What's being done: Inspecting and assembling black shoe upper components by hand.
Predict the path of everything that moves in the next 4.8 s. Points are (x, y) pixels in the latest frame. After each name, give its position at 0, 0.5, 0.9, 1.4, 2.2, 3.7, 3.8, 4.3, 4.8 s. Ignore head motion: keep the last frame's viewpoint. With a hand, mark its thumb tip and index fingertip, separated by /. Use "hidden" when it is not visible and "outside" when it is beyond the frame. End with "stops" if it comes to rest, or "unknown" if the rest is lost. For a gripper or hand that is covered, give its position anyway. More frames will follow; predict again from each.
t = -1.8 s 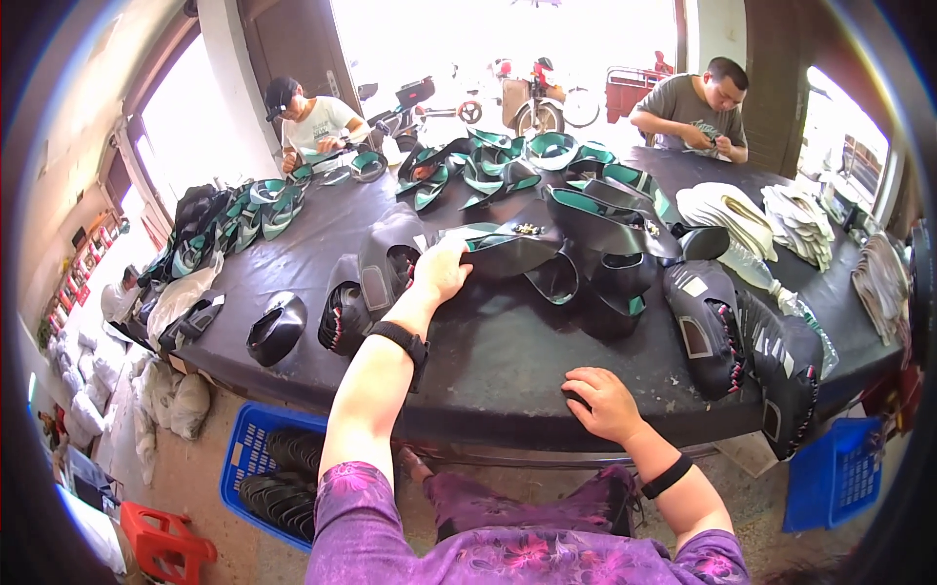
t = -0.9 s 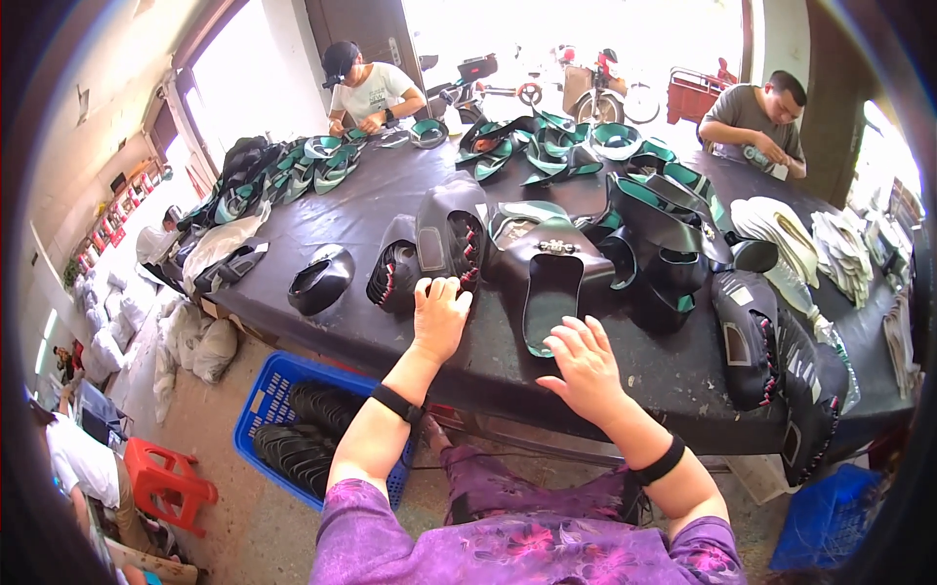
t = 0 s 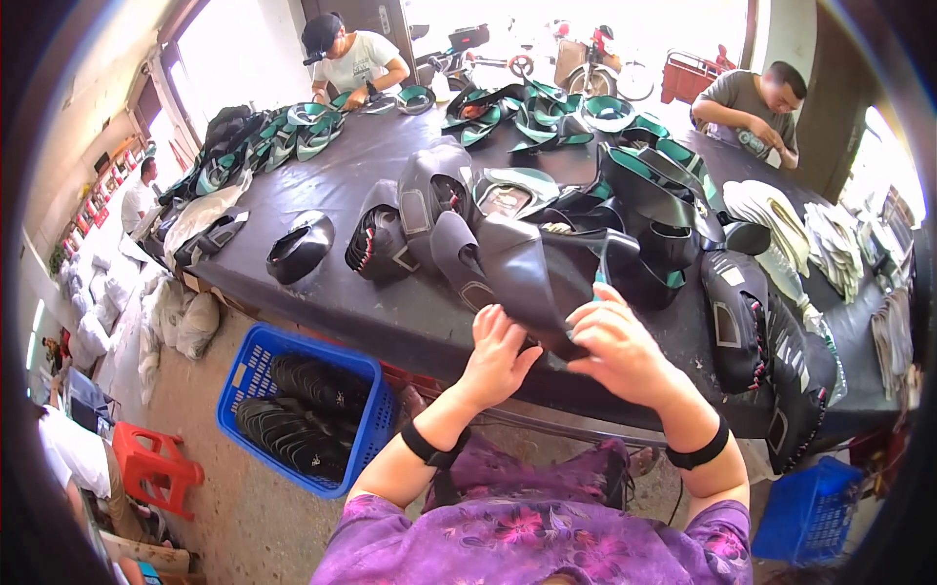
black shoe upper with gold buckle: (545, 278) (513, 321) (489, 300) (478, 294) (581, 315) (580, 311) (583, 310) (588, 305) (593, 297)
black shoe lining piece with tongue: (460, 263) (453, 267) (507, 323) (488, 320) (574, 332) (591, 326) (596, 326) (607, 324) (614, 320)
left hand: (537, 351)/(533, 326) (440, 275)/(488, 282) (445, 300)/(463, 288) (429, 290)/(448, 287) (545, 270)/(561, 276) (552, 412)/(566, 385) (556, 408)/(567, 380) (559, 404)/(569, 374) (575, 391)/(575, 370)
right hand: (574, 367)/(581, 343) (582, 421)/(571, 409) (573, 408)/(550, 366) (555, 401)/(539, 384) (565, 444)/(575, 396) (574, 418)/(578, 391) (576, 415)/(581, 387) (579, 408)/(580, 379) (585, 401)/(588, 367)

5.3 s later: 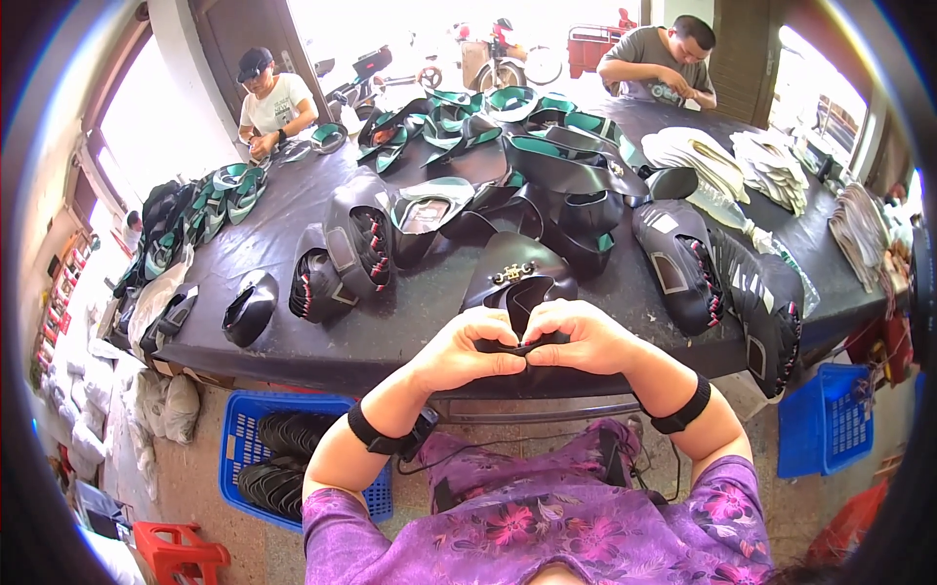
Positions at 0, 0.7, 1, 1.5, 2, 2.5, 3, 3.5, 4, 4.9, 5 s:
black shoe upper with gold buckle: (520, 281) (518, 295) (515, 297) (531, 335) (531, 351) (524, 356) (534, 367) (545, 358) (543, 348) (541, 318) (543, 316)
black shoe lining piece with tongue: (521, 298) (519, 311) (515, 317) (518, 336) (508, 346) (499, 340) (509, 350) hidden hidden hidden hidden
left hand: (524, 373)/(515, 357) (524, 403)/(515, 388) (514, 407)/(507, 390) (497, 440)/(481, 424) (481, 418)/(462, 419) (464, 402)/(448, 413) (488, 440)/(477, 437) (513, 463)/(494, 465) (514, 464)/(492, 465) (541, 438)/(555, 390) (541, 439)/(554, 391)
right hand: (531, 368)/(526, 348) (531, 388)/(529, 358) (565, 370)/(565, 348) (539, 351)/(506, 346) (555, 352)/(532, 345) (599, 353)/(558, 346) (555, 364)/(543, 341) (577, 367)/(570, 347) (580, 341)/(570, 322) (574, 441)/(568, 408) (570, 444)/(568, 415)

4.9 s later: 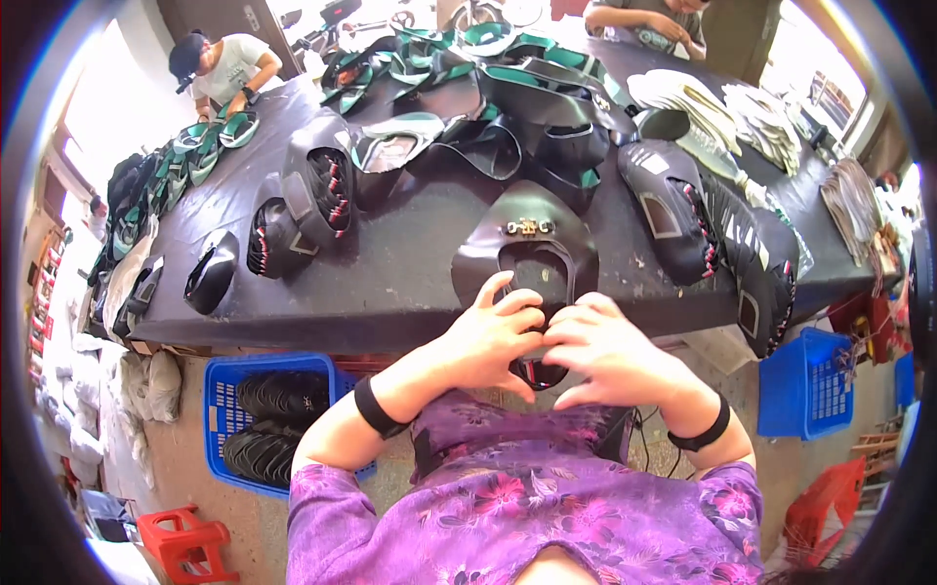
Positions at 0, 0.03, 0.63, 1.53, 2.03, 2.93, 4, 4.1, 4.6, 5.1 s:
black shoe upper with gold buckle: (527, 260) (529, 259) (545, 281) (541, 302) (538, 303) (536, 295) (542, 315) (573, 331) (542, 378) (555, 397)
black shoe lining piece with tongue: hidden hidden (582, 299) (571, 287) (569, 290) (565, 296) hidden hidden (535, 362) (546, 371)
left hand: (527, 394)/(542, 341) (527, 395)/(540, 343) (559, 372)/(570, 347) (480, 311)/(509, 302) (514, 330)/(523, 304) (509, 320)/(503, 297) (495, 339)/(518, 319) (498, 368)/(524, 358) (479, 409)/(532, 385) (473, 428)/(523, 422)
right hand: (563, 399)/(556, 362) (558, 402)/(556, 370) (598, 391)/(616, 380) (577, 387)/(587, 328) (579, 388)/(593, 329) (549, 370)/(555, 351) (611, 312)/(623, 271) (615, 317)/(621, 280) (584, 412)/(575, 391) (603, 404)/(601, 372)

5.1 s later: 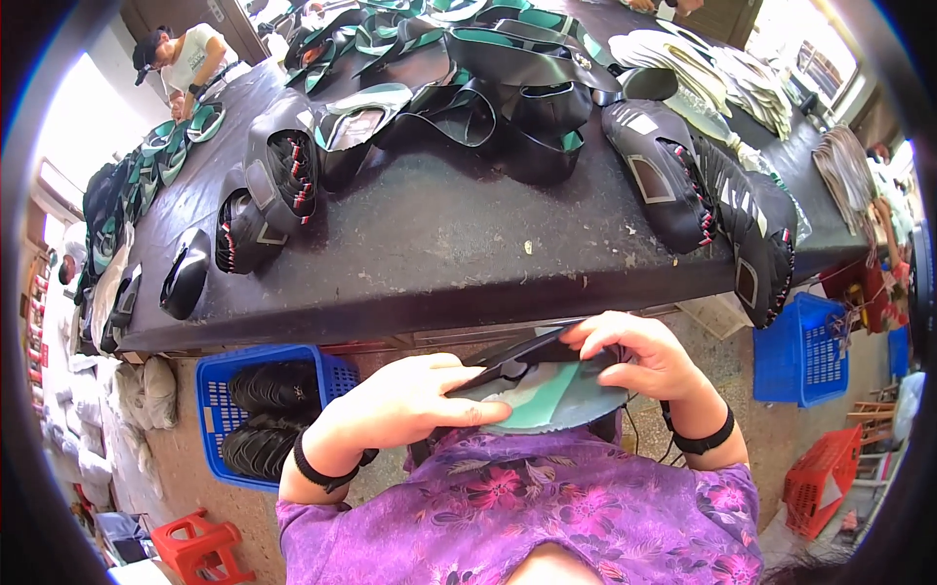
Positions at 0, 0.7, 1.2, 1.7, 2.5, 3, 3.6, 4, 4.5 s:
black shoe upper with gold buckle: (539, 383) (558, 441) (551, 435) (560, 455) (549, 433) (497, 307) (493, 302) (483, 302) (487, 257)
black shoe lining piece with tongue: (527, 355) (547, 414) (551, 392) (526, 414) (533, 360) hidden hidden hidden hidden
left hand: (453, 422)/(505, 413) (483, 478)/(529, 476) (456, 451)/(516, 455) (473, 494)/(517, 495) (440, 437)/(487, 435) (419, 284)/(435, 258) (419, 292)/(432, 265) (416, 289)/(427, 261) (410, 258)/(418, 220)
right hand: (592, 388)/(587, 353) (587, 394)/(581, 387) (605, 411)/(572, 367) (568, 390)/(561, 389) (635, 410)/(566, 349) (588, 309)/(534, 276) (571, 331)/(530, 311) (555, 304)/(528, 284) (564, 257)/(546, 235)

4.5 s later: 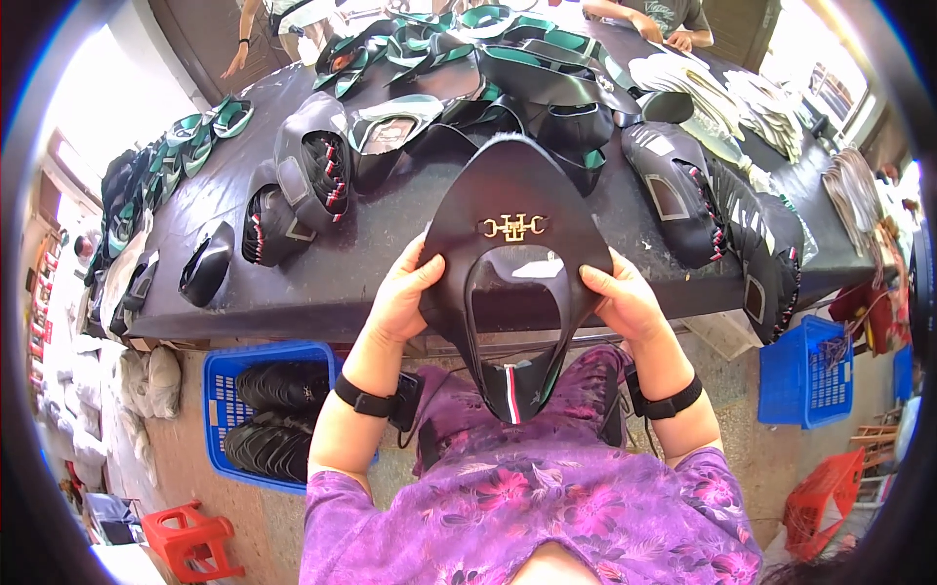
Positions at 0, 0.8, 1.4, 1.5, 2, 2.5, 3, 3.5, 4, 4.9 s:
black shoe upper with gold buckle: (514, 263) (530, 265) (548, 273) (547, 273) (562, 281) (556, 277) (557, 273) (542, 279) (530, 239) (531, 317)
left hand: (441, 260)/(449, 226) (450, 274)/(449, 224) (464, 287)/(467, 237) (464, 283)/(471, 241) (477, 280)/(494, 241) (489, 281)/(518, 247) (498, 251)/(537, 250) (498, 269)/(530, 260) (498, 221)/(527, 215) (470, 312)/(497, 273)
right hand: (586, 266)/(569, 246) (598, 275)/(592, 256) (636, 275)/(635, 235) (633, 276)/(635, 232) (632, 274)/(604, 252) (624, 266)/(595, 255) (647, 296)/(588, 261) (611, 262)/(565, 240) (592, 210)/(565, 199) (574, 273)/(562, 239)

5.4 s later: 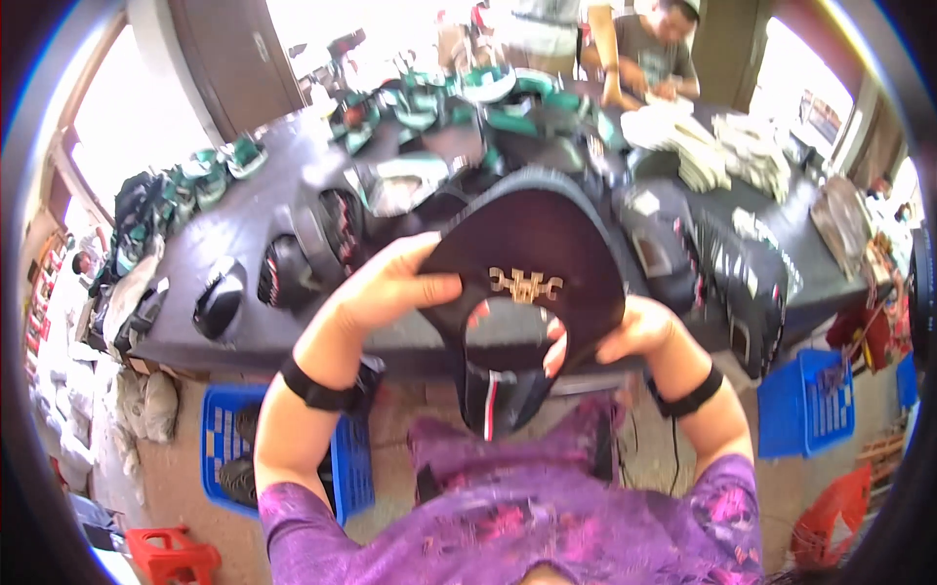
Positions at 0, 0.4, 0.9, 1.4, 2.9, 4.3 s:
black shoe upper with gold buckle: (524, 292) (455, 270) (465, 302) (470, 307) (453, 249) (291, 297)
black shoe lining piece with tongue: hidden (454, 255) (464, 281) (457, 288) (460, 241) (298, 278)
left hand: (461, 289)/(479, 253) (383, 286)/(390, 276) (469, 369)/(483, 338) (449, 372)/(469, 336) (459, 313)/(458, 305) (231, 323)/(233, 305)
right hand: (606, 359)/(553, 345) (528, 325)/(496, 293) (507, 381)/(502, 326) (546, 333)/(536, 296) (503, 363)/(504, 332) (447, 295)/(408, 310)

